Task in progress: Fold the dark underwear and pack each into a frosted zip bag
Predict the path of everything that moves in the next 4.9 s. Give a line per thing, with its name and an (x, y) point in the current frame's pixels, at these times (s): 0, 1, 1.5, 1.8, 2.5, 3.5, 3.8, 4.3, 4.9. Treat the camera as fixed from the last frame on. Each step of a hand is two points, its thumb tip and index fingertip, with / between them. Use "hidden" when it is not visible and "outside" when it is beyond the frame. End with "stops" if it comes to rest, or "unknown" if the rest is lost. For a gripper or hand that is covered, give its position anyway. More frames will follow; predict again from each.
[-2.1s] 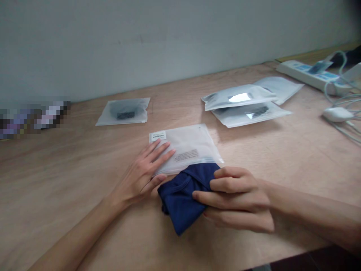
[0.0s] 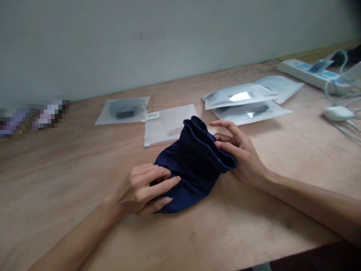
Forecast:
navy blue underwear: (191, 169) (172, 164) (169, 165) (169, 165) (169, 163) (186, 202) (189, 200) (186, 195) (183, 192)
left hand: (169, 197)/(178, 182) (143, 166)/(139, 164) (136, 156)/(132, 149) (126, 150)/(121, 148) (131, 155)/(125, 151) unknown
right hand: (214, 142)/(211, 125) (224, 141)/(214, 133) (211, 145)/(210, 131) (224, 132)/(218, 120) (224, 135)/(219, 127) (271, 165)/(259, 179) (214, 156)/(208, 151) (239, 210)/(195, 165) (217, 214)/(187, 172)

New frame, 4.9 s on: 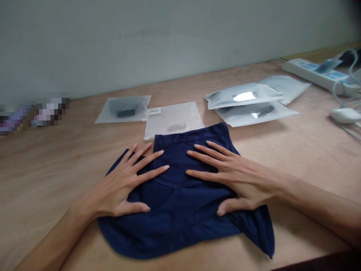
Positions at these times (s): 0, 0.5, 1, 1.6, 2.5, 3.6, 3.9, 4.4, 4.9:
navy blue underwear: (185, 194) (186, 192) (187, 191) (187, 191) (185, 191) (187, 188) (175, 179) (185, 168) (187, 167)
left hand: (152, 211)/(167, 169) (154, 228)/(172, 176) (156, 209)/(171, 174) (158, 204)/(172, 174) (162, 247)/(146, 236) (115, 198)/(136, 195) (124, 184)/(135, 153) (134, 174)/(154, 158) (150, 196)/(165, 167)
right hand: (220, 217)/(189, 174) (211, 191)/(194, 153) unknown

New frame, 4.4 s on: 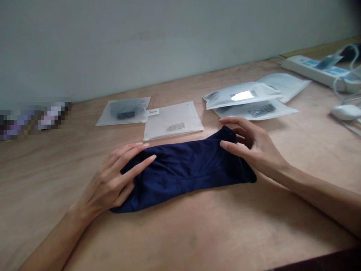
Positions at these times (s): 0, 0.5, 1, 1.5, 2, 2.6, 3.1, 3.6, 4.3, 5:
navy blue underwear: (183, 169) (186, 167) (183, 167) (179, 167) (187, 164) (189, 162) (195, 164) (160, 181) (176, 172) (182, 167)
left hand: (134, 175)/(153, 159) (150, 196)/(165, 168) (152, 200)/(165, 168) unknown
right hand: (221, 142)/(219, 125) (229, 130)/(226, 121) (205, 167)/(196, 146) (207, 163)/(200, 139) (217, 144)/(217, 127) (225, 137)/(222, 121) (234, 132)/(228, 107) (169, 177)/(157, 139) (205, 189)/(184, 172) (200, 163)/(193, 137)

